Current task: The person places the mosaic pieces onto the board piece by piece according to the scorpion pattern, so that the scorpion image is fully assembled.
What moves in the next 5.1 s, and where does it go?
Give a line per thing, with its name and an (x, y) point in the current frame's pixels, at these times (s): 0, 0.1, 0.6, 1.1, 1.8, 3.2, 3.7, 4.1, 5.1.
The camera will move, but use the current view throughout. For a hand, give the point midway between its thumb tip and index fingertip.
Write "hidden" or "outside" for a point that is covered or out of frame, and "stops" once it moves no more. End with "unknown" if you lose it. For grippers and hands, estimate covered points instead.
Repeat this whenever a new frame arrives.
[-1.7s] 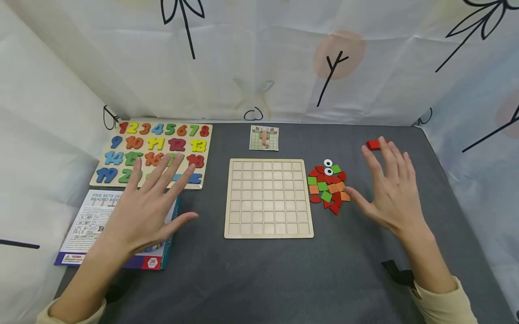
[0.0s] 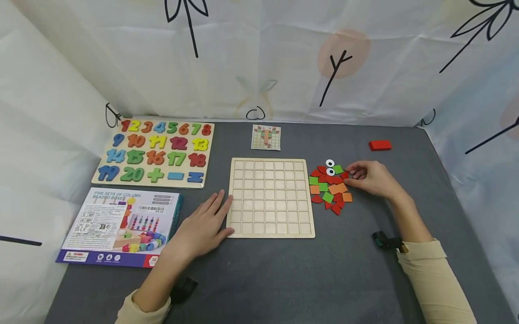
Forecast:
red quarter-circle tile: (344, 176) (344, 176) (343, 173) (321, 171) (301, 173) stops
right hand: (346, 178) (346, 178) (345, 176) (319, 175) (301, 175) (324, 170) (337, 168) stops

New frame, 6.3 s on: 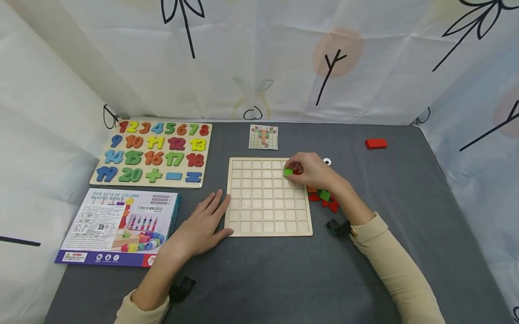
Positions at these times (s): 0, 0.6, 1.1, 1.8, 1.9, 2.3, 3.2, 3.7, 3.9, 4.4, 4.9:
red quarter-circle tile: (335, 178) (335, 178) (335, 178) (335, 178) (335, 177) (335, 175) (340, 173) (341, 174) (339, 171) (320, 168) (305, 165)
right hand: (286, 174) (289, 175) (312, 172) (334, 178) (333, 178) (333, 178) (338, 177) (338, 176) (336, 175) (317, 172) (302, 169)

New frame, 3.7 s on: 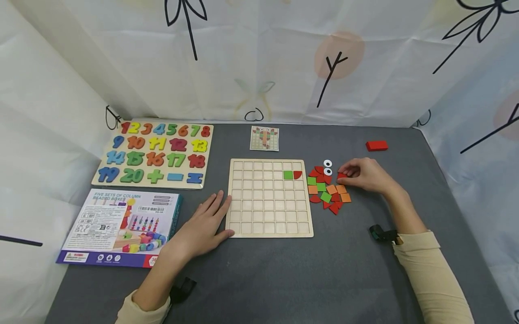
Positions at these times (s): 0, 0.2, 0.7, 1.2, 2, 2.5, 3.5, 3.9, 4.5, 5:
red quarter-circle tile: (341, 176) (340, 173) (321, 170) (305, 166) (292, 162) (287, 166) stops
right hand: (339, 178) (337, 176) (318, 174) (302, 170) (290, 160) (285, 163) (284, 167) (286, 166) (309, 163) (328, 171)

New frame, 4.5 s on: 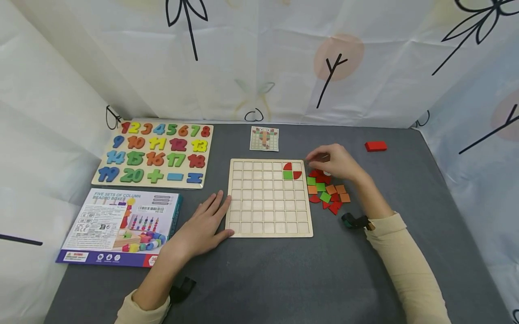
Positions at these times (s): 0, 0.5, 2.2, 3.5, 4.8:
round white eye tile: hidden (327, 172) (310, 167) (277, 164) (277, 166)
right hand: (309, 163) (328, 171) (308, 168) (275, 162) (292, 165)

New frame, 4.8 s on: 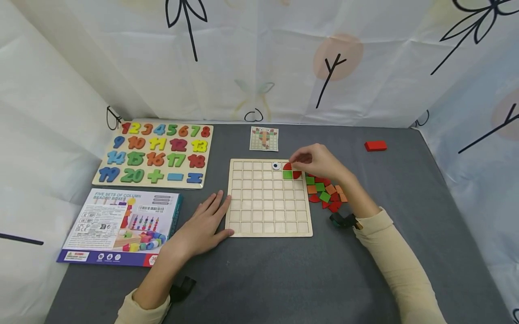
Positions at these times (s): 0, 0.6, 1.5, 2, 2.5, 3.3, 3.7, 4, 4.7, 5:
red quarter-circle tile: hidden hidden (327, 179) (327, 178) (329, 176) (322, 177) (322, 177) (315, 176) (289, 171) (281, 169)
right hand: (291, 165) (312, 177) (326, 181) (326, 180) (327, 178) (319, 181) (319, 181) (314, 179) (286, 175) (279, 172)

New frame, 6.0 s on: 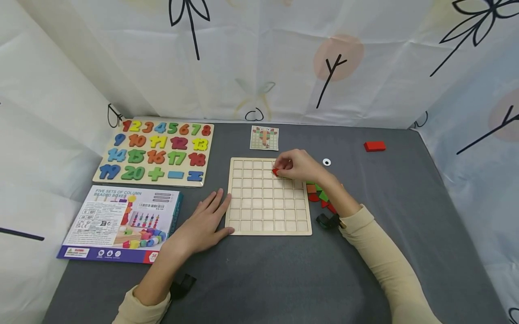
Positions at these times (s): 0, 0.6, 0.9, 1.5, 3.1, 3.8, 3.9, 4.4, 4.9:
orange square tile: (330, 189) (330, 189) (330, 189) (330, 189) (327, 182) (282, 177) (277, 176) (268, 173) (268, 175)
right hand: (275, 172) (276, 174) (279, 173) (314, 179) (326, 185) (280, 180) (274, 178) (265, 174) (265, 176)

